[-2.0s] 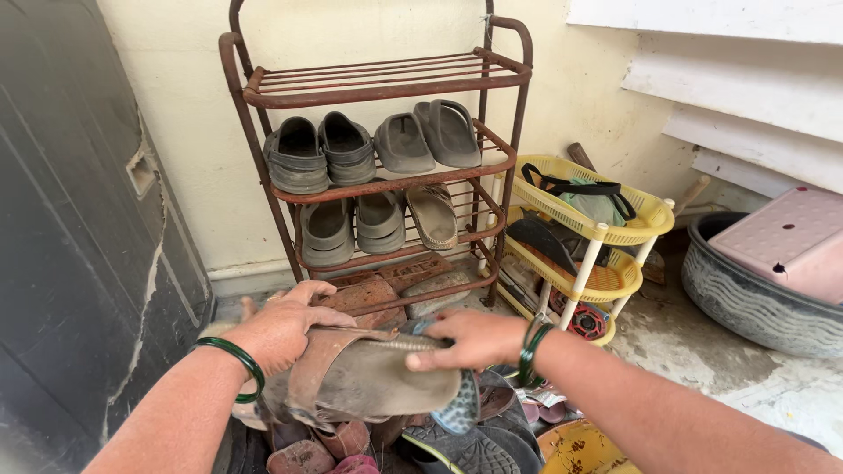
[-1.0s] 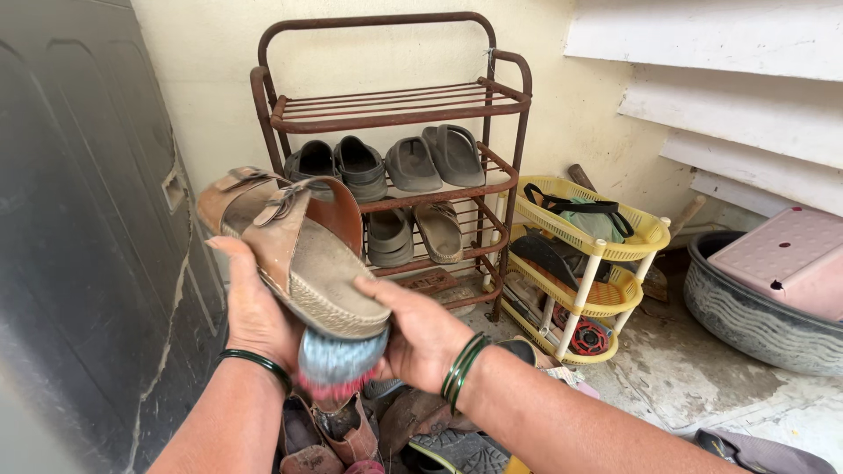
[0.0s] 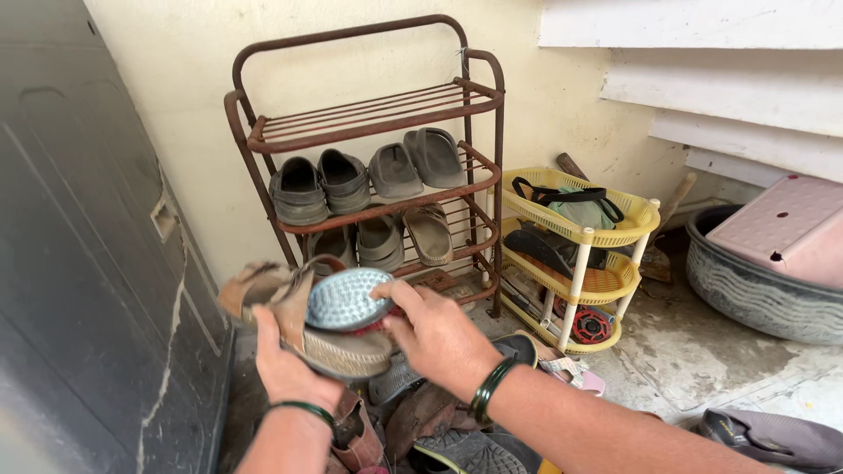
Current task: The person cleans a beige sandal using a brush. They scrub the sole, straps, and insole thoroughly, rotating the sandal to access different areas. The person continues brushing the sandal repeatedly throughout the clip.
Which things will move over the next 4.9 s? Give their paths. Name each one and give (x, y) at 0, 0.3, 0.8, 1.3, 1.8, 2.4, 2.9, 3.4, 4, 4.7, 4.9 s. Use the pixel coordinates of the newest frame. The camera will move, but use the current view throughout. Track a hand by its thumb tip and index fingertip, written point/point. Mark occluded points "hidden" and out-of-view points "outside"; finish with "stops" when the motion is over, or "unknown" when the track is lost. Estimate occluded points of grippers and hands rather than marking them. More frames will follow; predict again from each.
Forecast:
beige sandal with brown buckled straps: (300, 320) (290, 266) (295, 272) (286, 278) (317, 293) (332, 296) (331, 300) (313, 297) (309, 287) (332, 297) (328, 297)
blue scrub brush with red and black bristles: (350, 302) (350, 268) (334, 279) (315, 287) (338, 271) (348, 274) (356, 300) (333, 288) (324, 293) (347, 283) (347, 281)
left hand: (255, 305)/(307, 287) (252, 240)/(305, 236) (243, 249)/(312, 242) (225, 256)/(303, 250) (263, 261)/(335, 261) (294, 263)/(346, 270) (305, 264)/(333, 277) (267, 264)/(325, 270) (248, 260)/(323, 259) (275, 259)/(346, 269) (283, 266)/(348, 271)
right hand: (383, 324)/(381, 292) (370, 302)/(373, 285) (351, 321)/(328, 291) (345, 333)/(322, 302) (361, 308)/(333, 290) (360, 300)/(363, 278) (366, 318)/(367, 296) (364, 310)/(347, 293) (344, 335)/(330, 312) (344, 327)/(347, 307) (346, 316)/(352, 306)

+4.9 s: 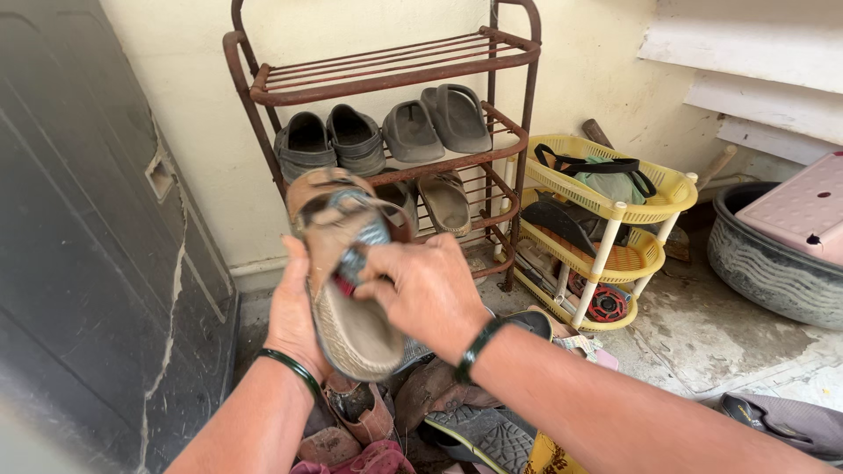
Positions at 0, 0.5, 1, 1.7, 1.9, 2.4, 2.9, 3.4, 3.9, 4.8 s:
beige sandal with brown buckled straps: (342, 267) (327, 264) (358, 278) (353, 273) (318, 248) (317, 253) (304, 252) (278, 240) (292, 246) (285, 249)
blue scrub brush with red and black bristles: (364, 250) (353, 259) (369, 241) (369, 230) (350, 261) (342, 233) (335, 248) (316, 255) (326, 249) (341, 226)
left hand: (295, 232)/(363, 240) (265, 230)/(357, 231) (304, 236)/(377, 249) (305, 229)/(369, 239) (261, 213)/(330, 220) (258, 223)/(330, 216) (252, 222)/(319, 219) (215, 217)/(293, 207) (232, 215)/(303, 209) (222, 219)/(293, 200)
right hand: (362, 287)/(369, 277) (361, 293)/(373, 276) (386, 269)/(396, 252) (398, 271)/(404, 254) (371, 309)/(379, 293) (357, 282)/(366, 261) (343, 295)/(359, 283) (339, 325)/(350, 319) (331, 315)/(343, 309) (361, 304)/(371, 298)

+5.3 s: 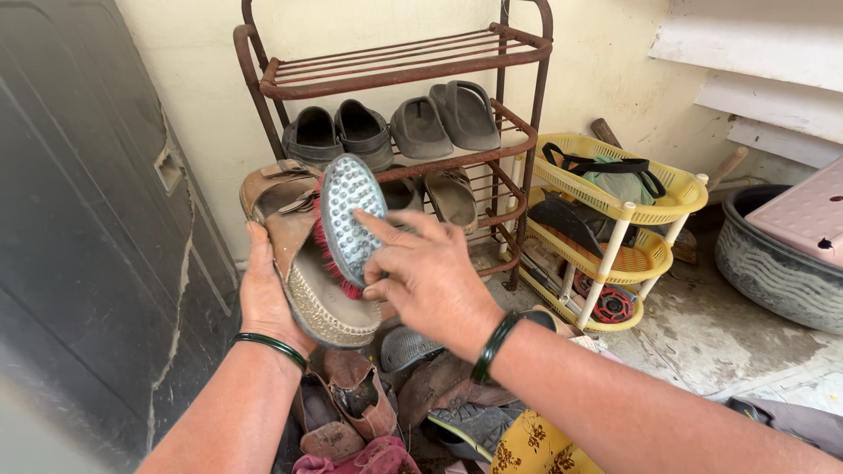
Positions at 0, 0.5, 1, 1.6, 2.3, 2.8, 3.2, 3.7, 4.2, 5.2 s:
beige sandal with brown buckled straps: (306, 250) (300, 245) (272, 202) (277, 169) (285, 178) (266, 186) (203, 222) (233, 230) (338, 259) (312, 262)
blue scrub brush with red and black bristles: (352, 224) (367, 248) (358, 281) (483, 221) (359, 295) (403, 257) (412, 220) (338, 234) (372, 252) (345, 293)
left hand: (244, 216)/(315, 207) (254, 207)/(314, 213) (270, 197)/(212, 194) (309, 189)/(192, 154) (298, 192)/(191, 163) (265, 185)/(187, 184) (133, 196)/(199, 177) (159, 198)/(231, 186) (301, 210)/(348, 230) (255, 230)/(321, 238)
right hand: (368, 293)/(376, 292) (357, 299)/(383, 245) (402, 270)/(398, 267) (490, 223)/(481, 228) (399, 292)/(401, 291) (416, 272)/(416, 272) (447, 225)/(440, 229) (367, 283)/(365, 223) (378, 281)/(375, 240) (373, 344)/(337, 286)

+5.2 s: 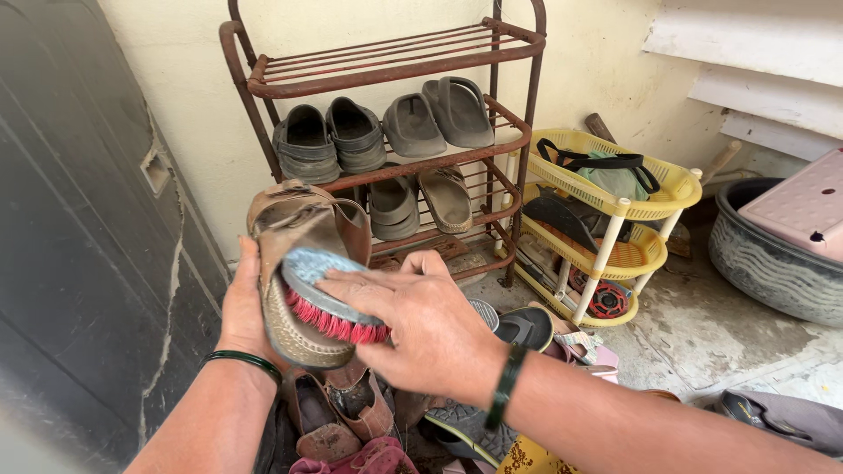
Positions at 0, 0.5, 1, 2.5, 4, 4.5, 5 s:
beige sandal with brown buckled straps: (303, 263) (348, 275) (319, 263) (327, 278) (281, 250) (245, 188) (298, 204)
blue scrub brush with red and black bristles: (336, 295) (369, 256) (358, 262) (356, 278) (412, 197) (520, 177) (421, 296)
left hand: (243, 232)/(312, 238) (303, 222)/(358, 240) (272, 219)/(323, 238) (289, 235)/(337, 254) (235, 221)/(267, 222) (299, 228)/(261, 172) (341, 263)/(290, 192)
right hand: (366, 346)/(328, 287) (384, 292)/(364, 246) (380, 299)/(358, 244) (363, 304)/(356, 259) (442, 214)/(446, 178) (531, 174)/(504, 183) (443, 276)/(439, 255)

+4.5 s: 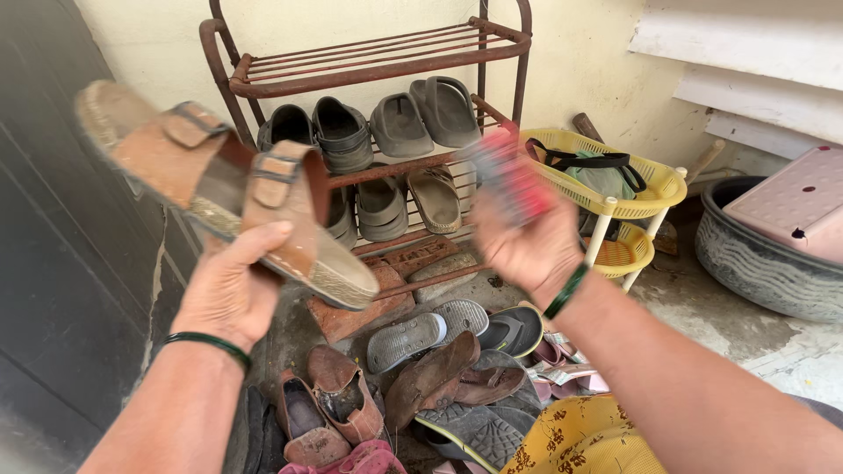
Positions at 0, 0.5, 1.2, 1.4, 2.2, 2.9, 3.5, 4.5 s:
beige sandal with brown buckled straps: (230, 191) (286, 207) (362, 211) (368, 276) (234, 239) (226, 239) (239, 237) (262, 254)
blue scrub brush with red and black bristles: (507, 178) (411, 298) (415, 231) (419, 201) (406, 173) (289, 281) (296, 277) (309, 284)
left hand: (286, 231)/(247, 175) (329, 265)/(277, 195) (386, 311)/(330, 208) (302, 240)/(339, 249) (166, 215)/(224, 198) (164, 229)/(223, 197) (175, 220)/(236, 195) (218, 234)/(269, 218)
right hand: (517, 175)/(491, 184) (433, 277)/(428, 257) (401, 247)/(404, 234) (415, 248)/(422, 215) (443, 204)/(462, 139) (364, 302)/(315, 269) (334, 315)/(300, 274) (328, 321)/(304, 278)

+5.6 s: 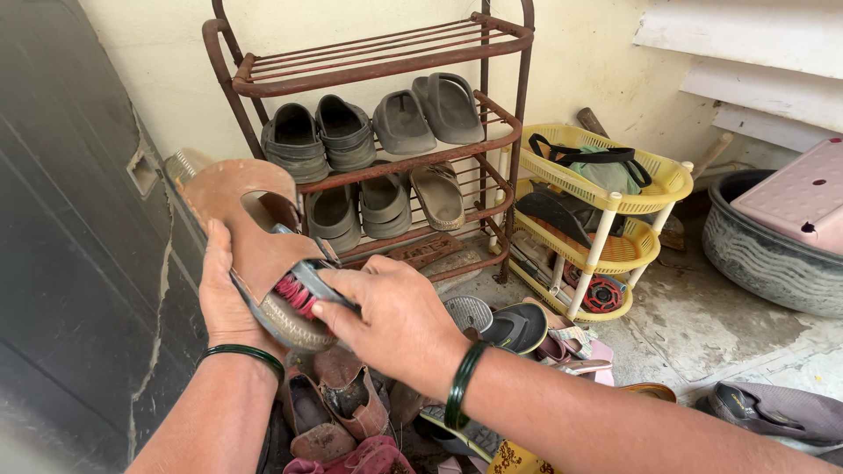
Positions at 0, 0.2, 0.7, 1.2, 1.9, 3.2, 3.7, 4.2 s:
beige sandal with brown buckled straps: (257, 248) (265, 246) (267, 252) (249, 249) (217, 248) (253, 250) (289, 268) (264, 262)
blue scrub brush with red and black bristles: (311, 284) (302, 246) (305, 258) (296, 277) (273, 301) (288, 285) (313, 260) (304, 292)
left hand: (208, 218)/(266, 211) (231, 223)/(283, 218) (223, 225)/(276, 215) (203, 229)/(260, 219) (142, 223)/(237, 201) (191, 218)/(263, 206) (240, 240)/(296, 233) (208, 238)/(266, 229)
right hand: (323, 312)/(320, 288) (313, 294)/(322, 285) (322, 291)/(338, 273) (311, 310)/(312, 292) (296, 354)/(292, 297) (308, 321)/(318, 285) (331, 298)/(335, 274) (336, 322)/(338, 298)

